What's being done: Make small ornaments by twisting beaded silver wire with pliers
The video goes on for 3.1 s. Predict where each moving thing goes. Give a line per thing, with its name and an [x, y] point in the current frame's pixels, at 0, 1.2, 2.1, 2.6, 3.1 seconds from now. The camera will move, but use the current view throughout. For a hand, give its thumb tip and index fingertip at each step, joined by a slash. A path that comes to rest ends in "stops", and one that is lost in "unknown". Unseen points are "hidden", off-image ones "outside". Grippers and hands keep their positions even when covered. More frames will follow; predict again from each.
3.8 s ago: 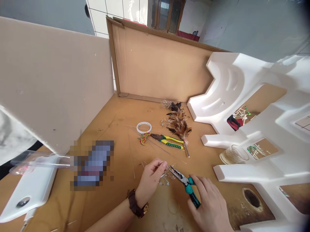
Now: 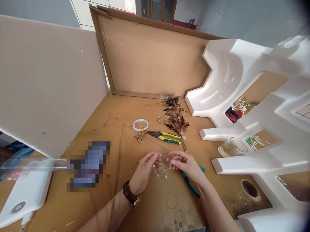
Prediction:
beaded silver wire ornament: [162, 165] [165, 159] [163, 168] [165, 169] [172, 173]
left hand: [158, 155]/[160, 158] [159, 155]/[161, 154] [159, 160]/[159, 163] [160, 161]/[159, 165] [169, 171]/[169, 163]
right hand: [171, 162]/[169, 155] [175, 155]/[172, 155] [171, 164]/[170, 157] [174, 160]/[173, 157] [172, 163]/[171, 162]

